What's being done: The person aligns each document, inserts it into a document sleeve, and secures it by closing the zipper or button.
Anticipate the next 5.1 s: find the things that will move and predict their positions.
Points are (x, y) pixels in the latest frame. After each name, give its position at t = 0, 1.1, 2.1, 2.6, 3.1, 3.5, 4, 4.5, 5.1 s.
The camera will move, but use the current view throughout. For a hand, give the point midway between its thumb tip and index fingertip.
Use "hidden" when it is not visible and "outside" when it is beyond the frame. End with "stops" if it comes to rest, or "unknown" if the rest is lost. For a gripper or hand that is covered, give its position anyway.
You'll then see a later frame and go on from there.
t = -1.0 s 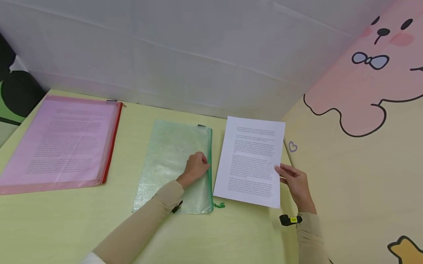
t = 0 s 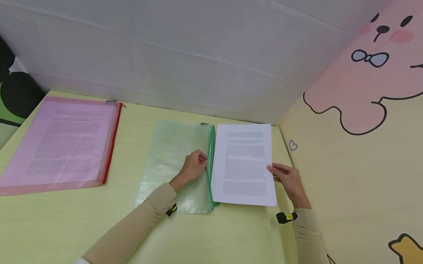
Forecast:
white printed document: (244, 163) (240, 165) (230, 164) (225, 164) (219, 165) (213, 164) (203, 161) (198, 161) (193, 162)
green translucent zipper sleeve: (179, 167) (182, 169) (184, 170) (185, 170) (186, 171) (187, 171) (187, 166) (189, 166) (191, 166)
left hand: (201, 160) (205, 162) (206, 163) (207, 163) (210, 162) (211, 162) (211, 158) (212, 158) (214, 157)
right hand: (263, 166) (260, 167) (250, 166) (245, 166) (238, 165) (232, 164) (223, 162) (218, 161) (215, 162)

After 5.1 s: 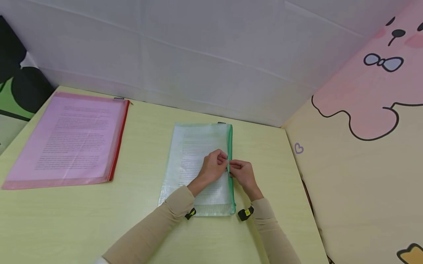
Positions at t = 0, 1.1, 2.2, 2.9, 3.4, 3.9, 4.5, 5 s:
left hand: (221, 159) (220, 159) (219, 163) (222, 183) (224, 201) (220, 207) (217, 205) (221, 208)
right hand: (221, 164) (221, 167) (225, 189) (225, 197) (224, 197) (222, 196) (220, 200) (226, 203)

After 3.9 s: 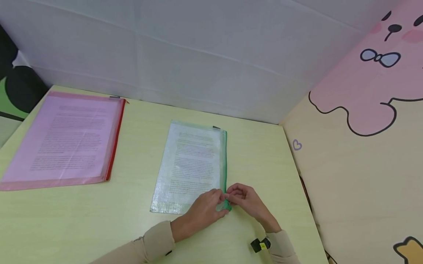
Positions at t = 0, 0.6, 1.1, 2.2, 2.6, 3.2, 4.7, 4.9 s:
white printed document: (192, 164) (192, 165) (195, 168) (194, 169) (194, 169) (195, 171) (197, 178) (198, 180)
green translucent zipper sleeve: (193, 167) (193, 167) (196, 171) (195, 171) (195, 172) (196, 174) (197, 181) (198, 183)
left hand: (219, 206) (216, 204) (219, 207) (215, 206) (213, 207) (211, 212) (211, 224) (212, 227)
right hand: (220, 194) (218, 199) (224, 201) (225, 191) (225, 186) (228, 176) (234, 154) (236, 151)

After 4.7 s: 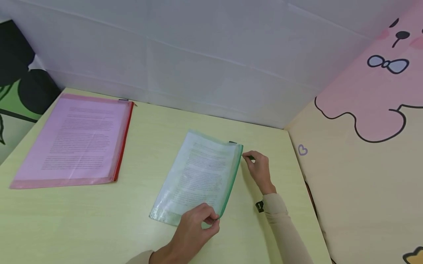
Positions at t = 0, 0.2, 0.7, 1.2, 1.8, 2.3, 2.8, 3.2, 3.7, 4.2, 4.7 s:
left hand: (211, 221) (212, 224) (211, 228) (214, 226) (214, 222) (218, 224) (220, 227) (207, 211) (176, 175) (169, 172) (168, 172)
right hand: (238, 156) (239, 153) (242, 148) (240, 148) (240, 165) (231, 184) stops

